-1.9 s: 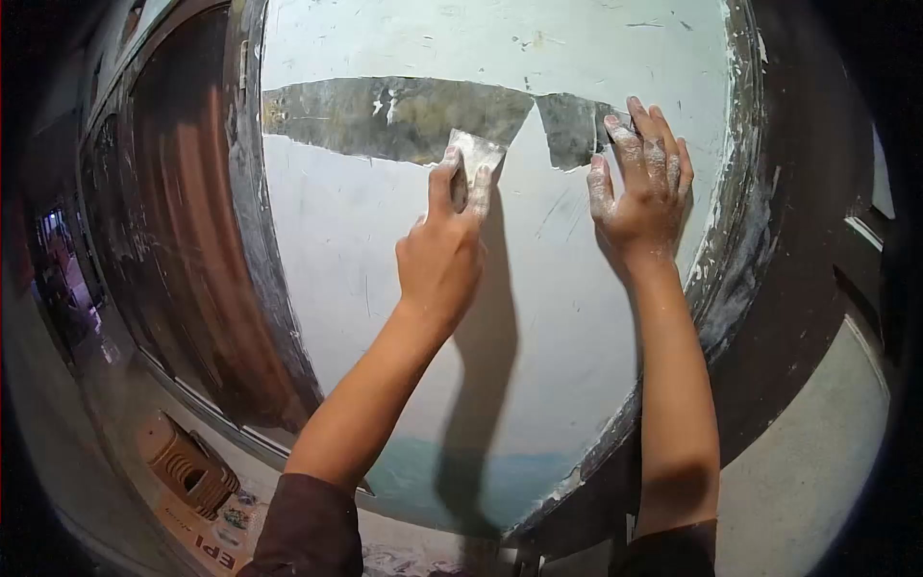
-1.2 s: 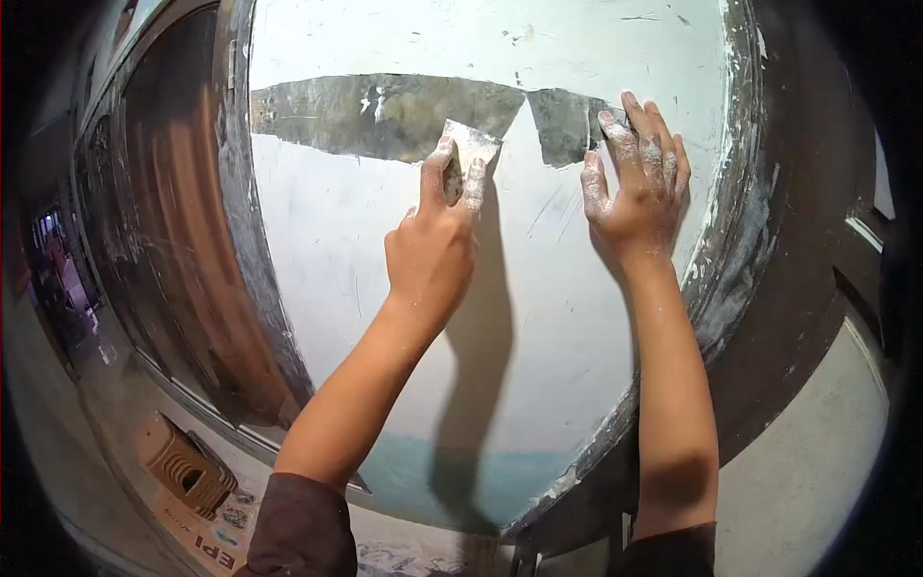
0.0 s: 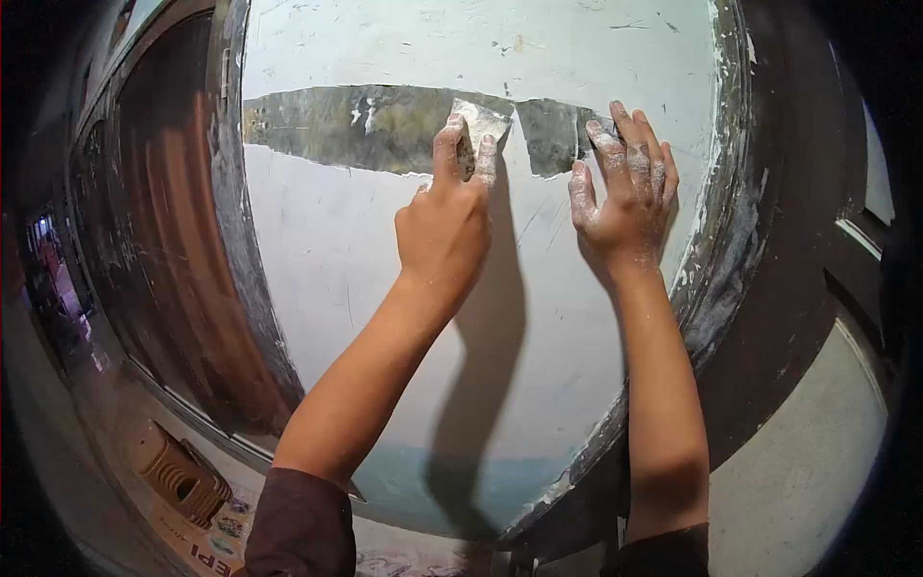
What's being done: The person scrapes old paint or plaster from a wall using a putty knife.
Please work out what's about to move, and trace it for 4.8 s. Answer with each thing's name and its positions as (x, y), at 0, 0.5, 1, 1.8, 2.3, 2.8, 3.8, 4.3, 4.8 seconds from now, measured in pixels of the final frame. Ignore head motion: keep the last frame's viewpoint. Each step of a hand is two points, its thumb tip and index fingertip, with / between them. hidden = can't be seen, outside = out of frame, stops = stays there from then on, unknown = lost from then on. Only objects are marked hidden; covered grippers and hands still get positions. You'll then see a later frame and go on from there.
putty knife with yellow handle: (469, 151) (473, 142) (425, 207) (435, 205) (435, 207) (444, 197) (463, 165) (474, 147) (429, 165)
left hand: (458, 199)/(483, 165) (461, 185)/(475, 170) (414, 251)/(444, 204) (427, 253)/(453, 210) (427, 253)/(455, 208) (431, 248)/(458, 197) (454, 208)/(478, 184) (471, 193)/(478, 189) (420, 133)/(416, 103)
right hand: (584, 167)/(590, 130) (582, 168)/(589, 130) (582, 167)/(589, 133) (584, 167)/(590, 132) (582, 169)/(590, 134) (583, 168)/(591, 133) (582, 170)/(591, 133) (584, 169)/(593, 133) (543, 194)/(553, 174)

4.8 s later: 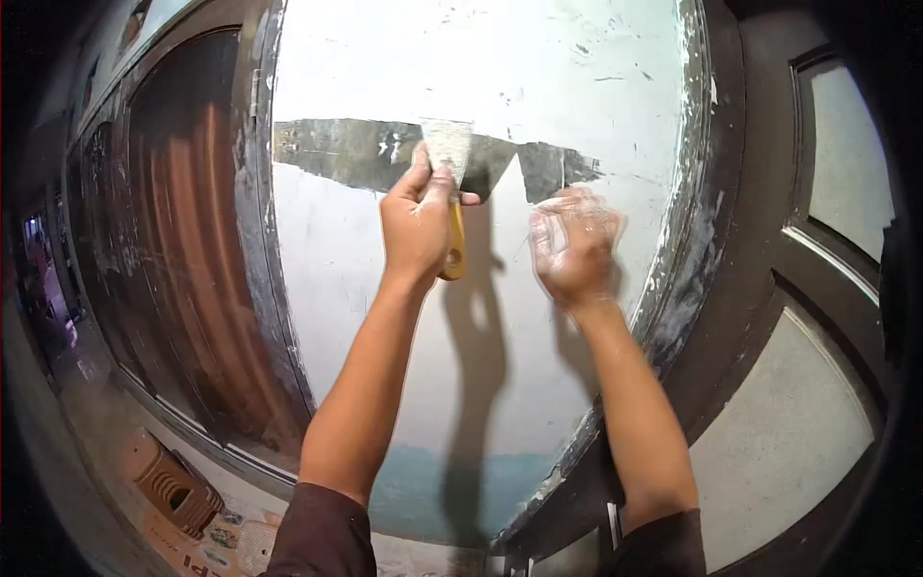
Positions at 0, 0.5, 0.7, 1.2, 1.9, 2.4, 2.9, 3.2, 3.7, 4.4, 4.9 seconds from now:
putty knife with yellow handle: (448, 195) (585, 233) (582, 247) (569, 264) (568, 255) (562, 252) (555, 255) (556, 255) (556, 259) (556, 243) (552, 223)
left hand: (445, 169)/(438, 142) (435, 205)/(440, 179) (406, 206)/(406, 171) (404, 227)/(401, 188) unknown
right hand: (536, 219)/(544, 204) (569, 247)/(575, 221) (574, 258)/(575, 255) (553, 267)/(556, 263) (560, 270)/(560, 254) (551, 267)/(551, 256) (544, 272)/(544, 257) (544, 267)/(547, 255) (543, 273)/(543, 259) (542, 260)/(541, 246) (540, 239)/(539, 221)

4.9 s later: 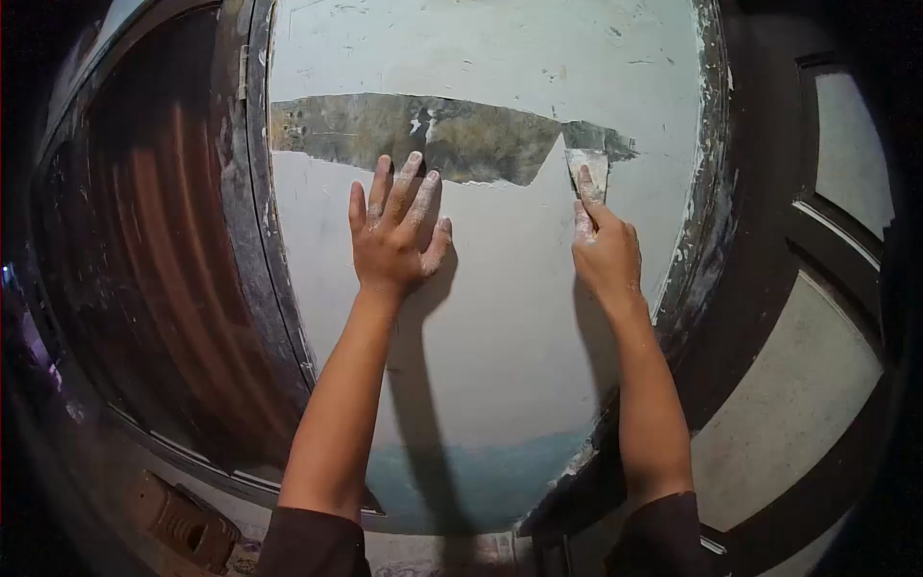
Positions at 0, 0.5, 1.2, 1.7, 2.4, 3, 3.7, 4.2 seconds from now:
putty knife with yellow handle: (593, 202) (592, 187) (597, 241) (625, 234) (641, 218) (640, 219) (639, 205) (641, 212)
left hand: (439, 218)/(435, 175) (437, 218)/(433, 177) (435, 221)/(434, 177) (450, 212)/(444, 168) (508, 195)/(505, 145) (507, 195)/(505, 143) (500, 197)/(500, 148) unknown
right hand: (583, 218)/(577, 200) (581, 196)/(576, 183) (584, 249)/(585, 241) (616, 239)/(614, 235) (636, 233)/(627, 220) (633, 235)/(625, 219) (628, 218)/(622, 205) (634, 221)/(628, 211)

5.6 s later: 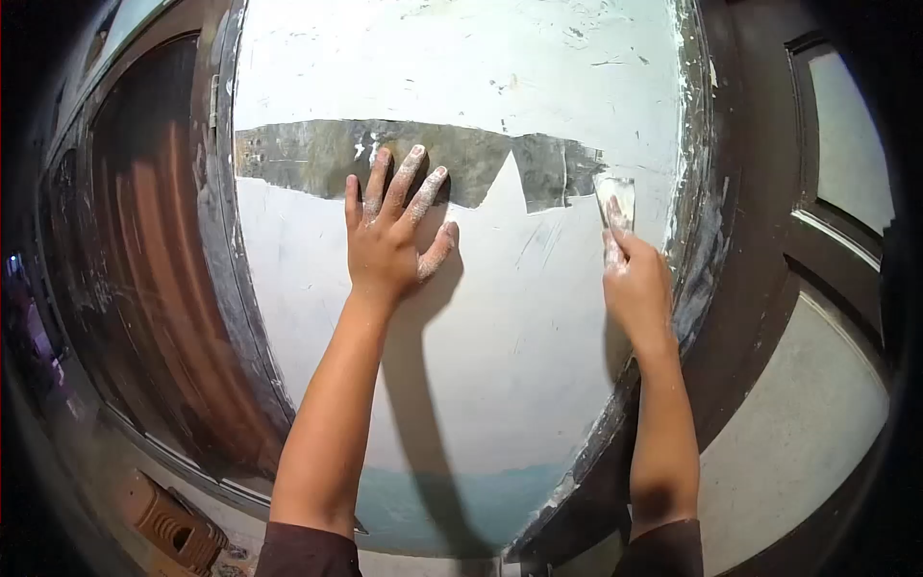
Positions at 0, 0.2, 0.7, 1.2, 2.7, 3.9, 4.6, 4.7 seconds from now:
right hand: (614, 260)/(607, 233) (618, 248)/(611, 225) (617, 243)/(610, 216) (618, 230)/(609, 212) (610, 249)/(606, 225) (611, 231)/(605, 219) (610, 220)/(608, 209) (610, 222)/(610, 208)

